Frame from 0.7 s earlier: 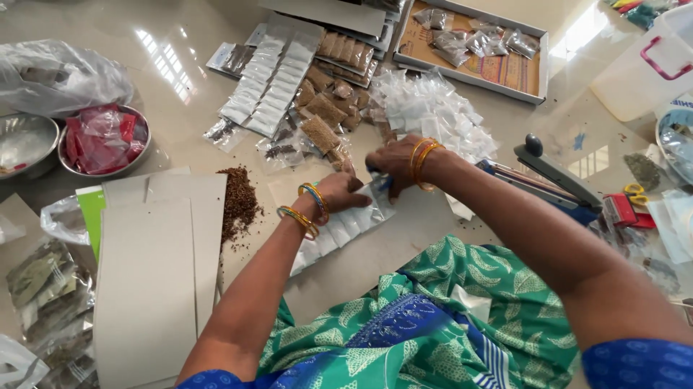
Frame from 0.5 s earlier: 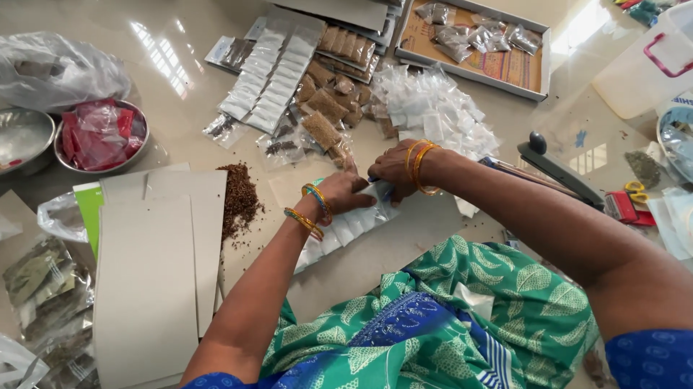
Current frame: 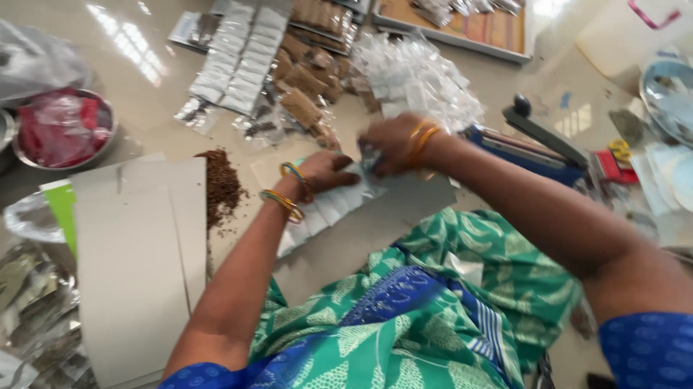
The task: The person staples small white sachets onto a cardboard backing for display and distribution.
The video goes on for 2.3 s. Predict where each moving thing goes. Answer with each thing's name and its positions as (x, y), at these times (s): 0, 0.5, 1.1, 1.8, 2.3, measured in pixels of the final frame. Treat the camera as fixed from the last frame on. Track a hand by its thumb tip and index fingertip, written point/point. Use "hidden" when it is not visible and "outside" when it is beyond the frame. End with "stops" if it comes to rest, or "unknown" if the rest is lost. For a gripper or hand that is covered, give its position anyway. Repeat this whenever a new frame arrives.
small blue stapler: (368, 158) (456, 270) (475, 274) (460, 253) (461, 257)
grey cardboard backing with a row of white sachets: (349, 219) (348, 212) (354, 209) (360, 208) (364, 209)
small white sachet: (465, 269) (465, 269) (461, 283) (448, 260) (442, 270)
left hand: (356, 180)/(340, 175) (352, 170)/(347, 169) (352, 171)/(338, 164) (362, 167)/(356, 168) (364, 165)/(356, 163)
right hand: (384, 169)/(378, 146) (458, 287)/(464, 267) (472, 287)/(472, 262) (459, 272)/(466, 245) (460, 265)/(458, 243)

